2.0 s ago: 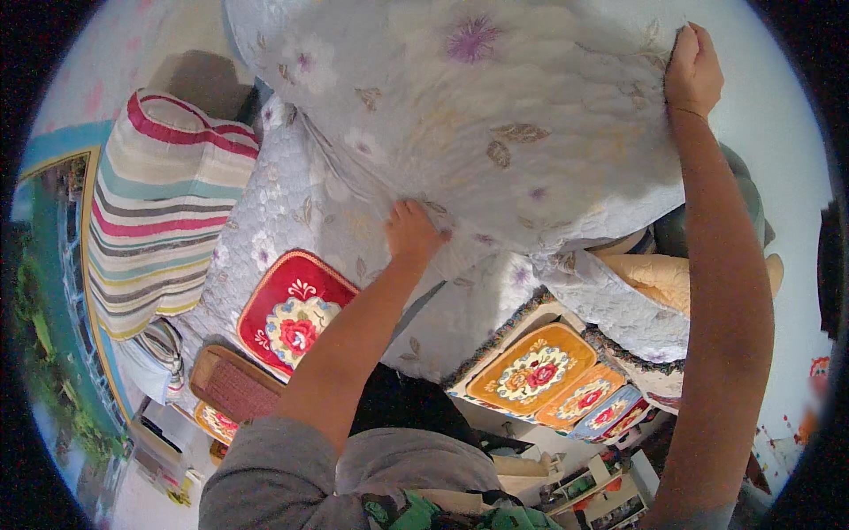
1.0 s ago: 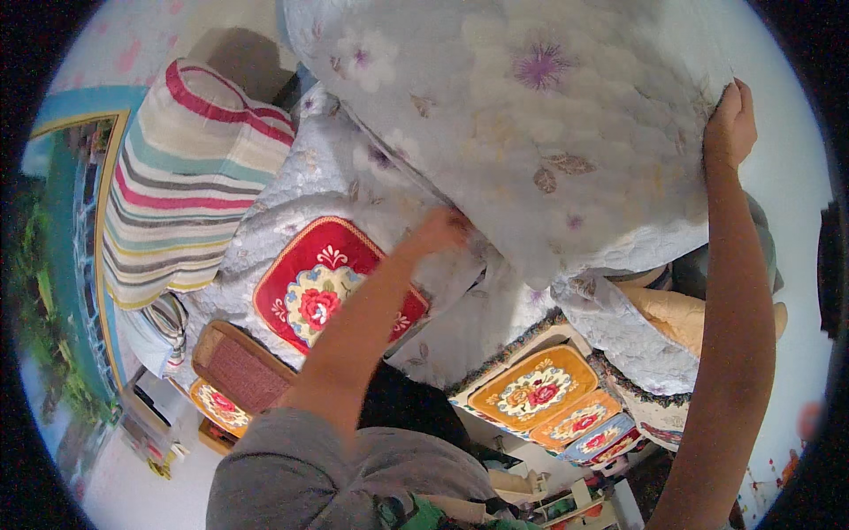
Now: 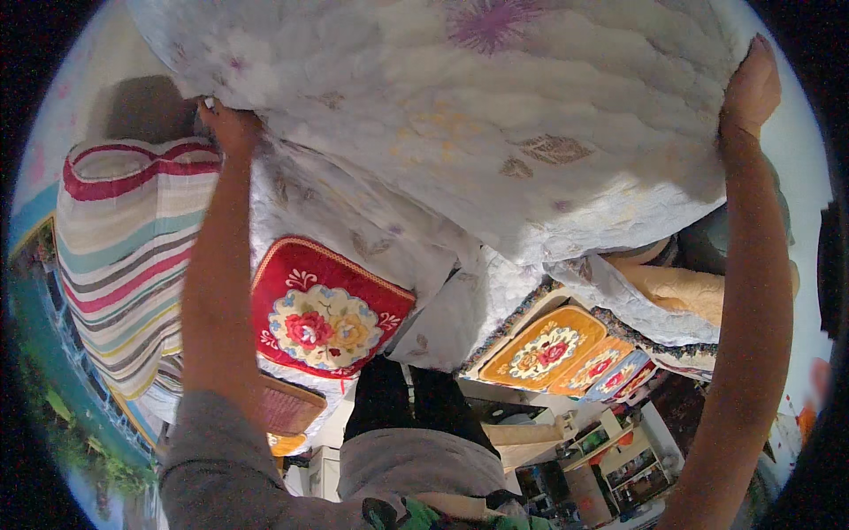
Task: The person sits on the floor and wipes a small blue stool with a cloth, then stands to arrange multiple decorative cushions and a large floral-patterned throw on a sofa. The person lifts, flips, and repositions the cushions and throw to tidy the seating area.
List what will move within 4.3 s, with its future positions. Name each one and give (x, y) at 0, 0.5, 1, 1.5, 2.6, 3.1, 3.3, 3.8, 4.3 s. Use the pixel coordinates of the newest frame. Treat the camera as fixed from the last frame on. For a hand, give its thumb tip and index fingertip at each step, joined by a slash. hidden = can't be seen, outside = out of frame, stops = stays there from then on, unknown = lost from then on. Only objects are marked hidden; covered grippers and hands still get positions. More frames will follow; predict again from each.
large grey floral quilted cover: (458, 86) (468, 96) (448, 95) (465, 96) (452, 71) (555, 55) (612, 94) (512, 23) (593, 25)
grey floral cover with tan backing: (657, 302) (657, 302) (657, 302) (657, 302) (657, 302) (701, 325) (699, 298) (711, 321) (700, 265)
left hand: (248, 105)/(237, 87) (457, 209)/(453, 189) (476, 226)/(474, 220) (381, 185)/(387, 181) (382, 205)/(346, 169) (563, 247)/(553, 228) (736, 224)/(749, 204) (746, 86)/(715, 50) unknown

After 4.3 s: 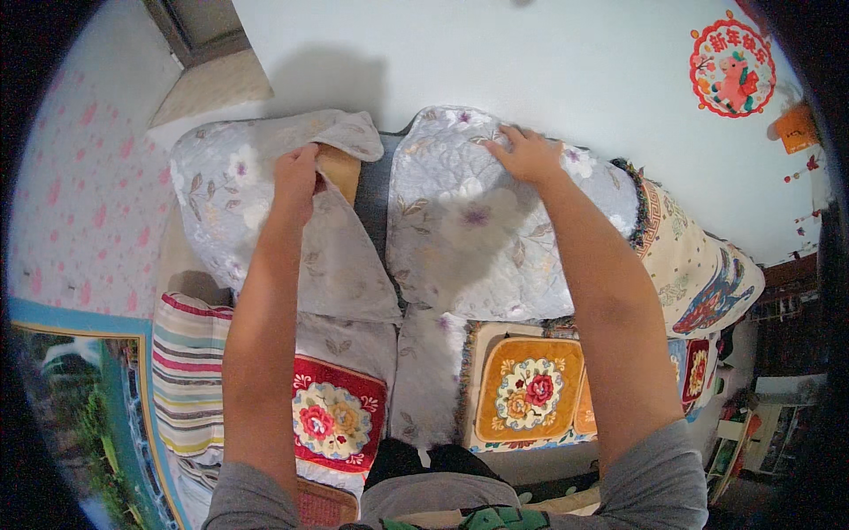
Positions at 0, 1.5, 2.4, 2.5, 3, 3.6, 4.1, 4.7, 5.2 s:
large grey floral quilted cover: (272, 212) (326, 206) (329, 203) (329, 203) (324, 215) (310, 209) stops
grey floral cover with tan backing: (484, 219) (496, 234) stops
left hand: (314, 142)/(325, 156) (416, 311)/(420, 306) (381, 135)/(378, 127) (385, 206)/(384, 202) (363, 299)/(370, 299) (379, 331)/(380, 328) (336, 336)/(327, 329) (234, 316)/(226, 308) (204, 381)/(192, 375)
right hand: (491, 145)/(505, 128) (495, 142)/(501, 126) (503, 145)/(509, 131) (503, 144)/(509, 130) (517, 136)/(521, 126) (529, 126)/(537, 115) (540, 120)/(548, 107) (548, 125)/(552, 114) (523, 134)/(530, 115)

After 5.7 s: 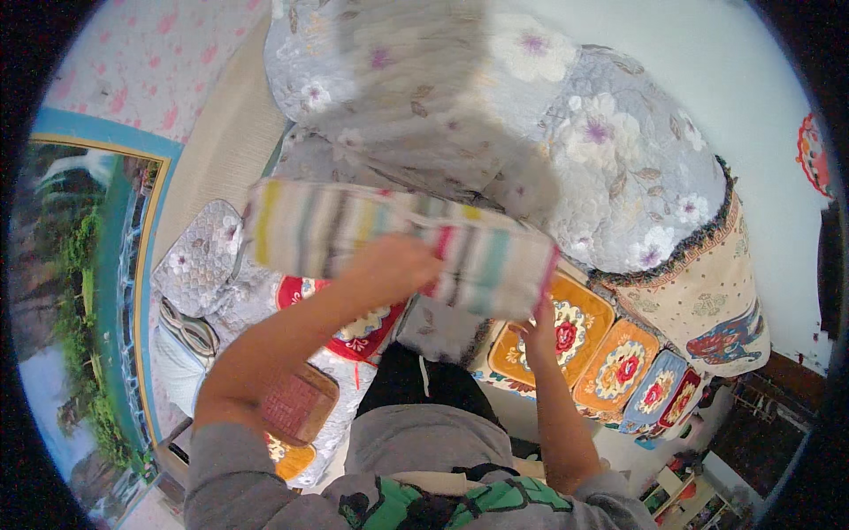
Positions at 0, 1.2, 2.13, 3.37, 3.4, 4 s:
multicolor striped pillow: (405, 249) (535, 257) stops
red floral seat cushion: (356, 325) (356, 325) (312, 303) (316, 282) stops
brown bamboo seat cushion: (295, 404) (287, 383) (272, 389) stops
left hand: (420, 278)/(424, 271) (334, 402)/(337, 405) (294, 330)/(293, 329) (242, 282)/(226, 287) (246, 282)/(227, 288) (255, 283)/(238, 286)
right hand: (539, 301)/(536, 290) (463, 295)/(466, 295) (377, 237)/(381, 223) (291, 159)/(284, 146) (294, 162)/(287, 149) (216, 223)/(224, 203)

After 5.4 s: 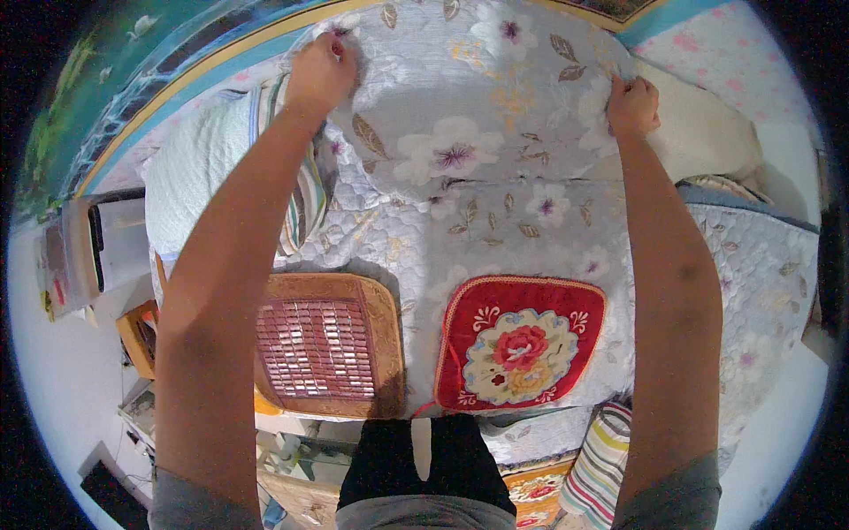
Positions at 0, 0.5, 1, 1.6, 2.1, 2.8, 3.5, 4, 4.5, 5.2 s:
multicolor striped pillow: (597, 464) (597, 464) (597, 464) (597, 464) (597, 464) (597, 464) (634, 473) (724, 322) (687, 307) (687, 307)
red floral seat cushion: (520, 347) (520, 347) (520, 347) (520, 347) (514, 345) (529, 362) (515, 360) (506, 360) stops
small grey floral quilted cover: (471, 93) (467, 94) (467, 103) (469, 139) (452, 169) (477, 113) stops
left hand: (345, 41)/(332, 36) (430, 195)/(418, 182) (441, 207)/(423, 191) (434, 239)/(422, 228) (447, 348)/(439, 336) (427, 362)/(420, 348) (419, 362)/(406, 346) (393, 377)/(385, 366) (401, 396)/(395, 385) (376, 391)/(371, 383)
right hand: (614, 75)/(623, 81) (616, 70)/(626, 74) (615, 74)/(626, 80) (608, 68)/(627, 68) (630, 152)/(637, 147) (585, 365)/(595, 361) (677, 441)/(679, 447) (640, 309)/(669, 276) (674, 290)/(710, 262) (598, 322)/(633, 307)

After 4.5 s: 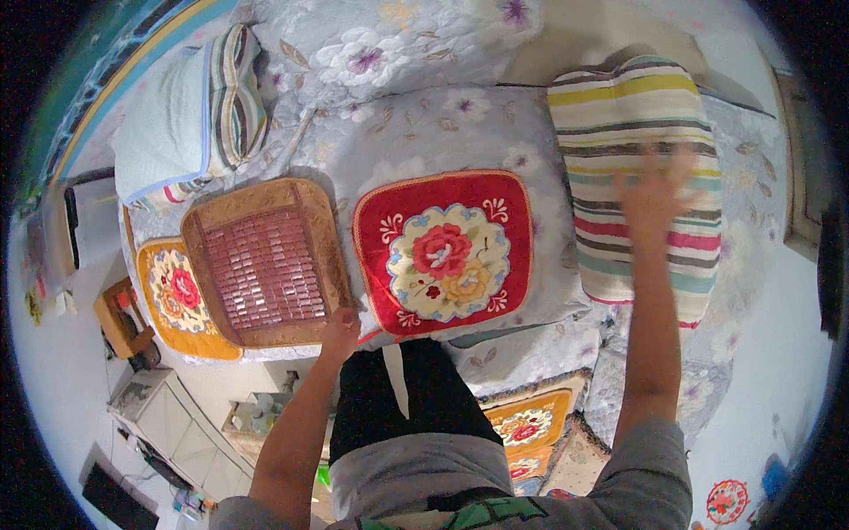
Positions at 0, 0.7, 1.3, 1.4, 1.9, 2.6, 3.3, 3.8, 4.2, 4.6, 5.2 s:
red floral seat cushion: (444, 254) (444, 254) (488, 249) stops
brown bamboo seat cushion: (265, 268) (279, 258) (271, 259) (268, 260) (279, 265) (279, 265) (271, 259) (336, 253) (292, 262) stops
orange floral seat cushion: (179, 298) (179, 298) (179, 298) (179, 298) (179, 298) (179, 298) (179, 298) (188, 288) (195, 284) stops
wooden back scratcher: (129, 232) (129, 232) (129, 232) (129, 232) (129, 232) (129, 232) (129, 232) (129, 232) (129, 232) (129, 232) (127, 202)
left hand: (356, 321)/(349, 312) (330, 317)/(326, 310) (288, 340)/(283, 336) (290, 337)/(286, 333) (384, 352)/(382, 348) (457, 337)/(452, 328) (237, 299)/(224, 290) (220, 311)/(212, 304) (163, 302)/(156, 304) (167, 308)/(164, 310) (151, 247)/(146, 251)
right hand: (621, 174)/(650, 135) (548, 220)/(583, 203) (551, 237)/(583, 226) (544, 248)/(575, 242) (504, 328)/(508, 343) (580, 309)/(574, 311) (369, 299)/(377, 293) (415, 279)/(434, 274) (251, 303)/(261, 294) (239, 287)/(251, 277) (240, 114)/(275, 116)

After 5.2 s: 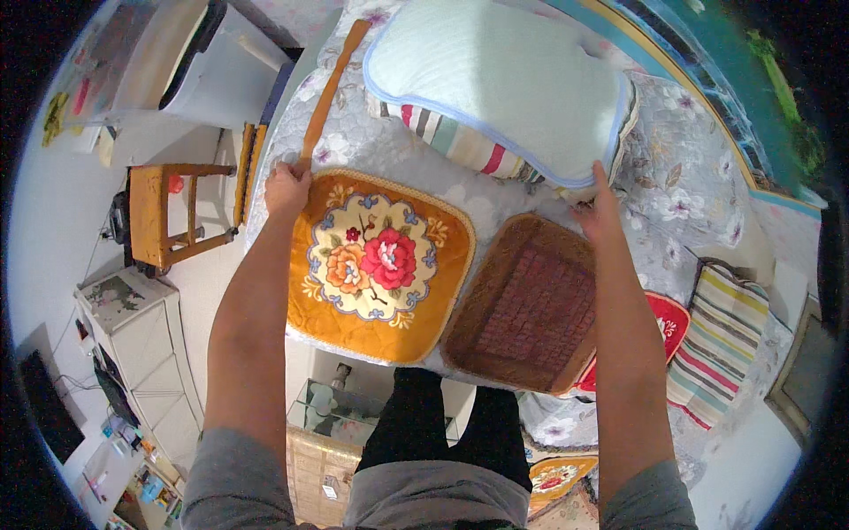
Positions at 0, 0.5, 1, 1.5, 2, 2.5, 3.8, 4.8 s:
left hand: (307, 172)/(289, 170) (297, 158)/(282, 155) (389, 127)/(381, 83) (471, 121)/(510, 92) (348, 300)/(342, 276) (371, 372)/(369, 366) (280, 435)/(287, 433) (277, 419)/(285, 418)
right hand: (597, 163)/(590, 176) (580, 167)/(597, 163) (615, 159)/(648, 162) (557, 164)/(567, 121) (508, 364)/(524, 337) (551, 322)/(551, 321) (330, 330)/(341, 325) (139, 323)/(142, 319)

